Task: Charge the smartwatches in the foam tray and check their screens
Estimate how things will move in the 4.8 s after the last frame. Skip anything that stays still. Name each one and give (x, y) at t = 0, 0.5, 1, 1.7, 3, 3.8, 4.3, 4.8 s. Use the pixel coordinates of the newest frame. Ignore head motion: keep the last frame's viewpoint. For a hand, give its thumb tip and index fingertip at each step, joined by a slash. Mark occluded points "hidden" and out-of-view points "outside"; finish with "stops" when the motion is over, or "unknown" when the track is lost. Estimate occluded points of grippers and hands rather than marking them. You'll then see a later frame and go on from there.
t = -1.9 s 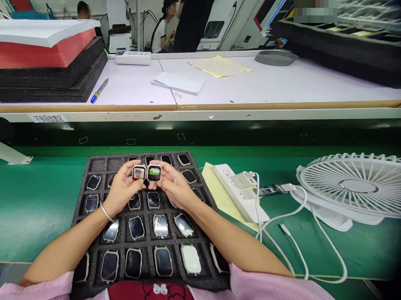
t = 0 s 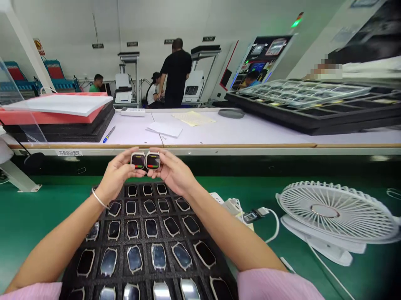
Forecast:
silver square smartwatch: (138, 161) (133, 111) (133, 91) (137, 147) (139, 184) (137, 195) (139, 198) (138, 199)
silver square smartwatch: (153, 161) (152, 112) (155, 91) (155, 146) (153, 183) (152, 196) stops
left hand: (138, 167)/(138, 149) (141, 124)/(133, 96) (142, 107)/(132, 75) (146, 156)/(138, 132) (141, 189)/(140, 174) (136, 191)/(137, 188) (138, 194)/(139, 192) (141, 197)/(139, 193)
right hand: (157, 155)/(148, 152) (155, 107)/(149, 100) (156, 109)/(151, 79) (155, 157)/(150, 134) (154, 192)/(149, 176) (150, 193)/(149, 190) (147, 199)/(148, 192) (148, 198)/(149, 193)

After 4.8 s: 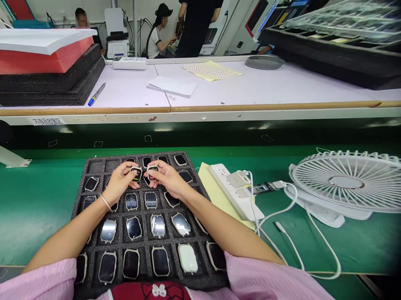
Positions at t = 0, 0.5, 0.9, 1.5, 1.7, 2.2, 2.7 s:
silver square smartwatch: (135, 173) (126, 166) (94, 168) stops
silver square smartwatch: (152, 172) (143, 171) (112, 165) (110, 164) (109, 163) (107, 162) hidden
silver square smartwatch: (130, 160) (130, 160) (130, 160) (130, 160) (130, 160) (130, 156) (131, 150)
left hand: (139, 171)/(137, 167) (130, 173)/(127, 157) (96, 171)/(95, 161) (132, 163)/(127, 164) (135, 163)/(126, 163) (132, 157)/(130, 157) (145, 156)/(136, 147)
right hand: (147, 172)/(147, 166) (141, 181)/(140, 163) (111, 172)/(111, 161) (160, 156)/(160, 156) (148, 161)/(150, 158) (138, 162)/(143, 156) (141, 154)/(138, 153)

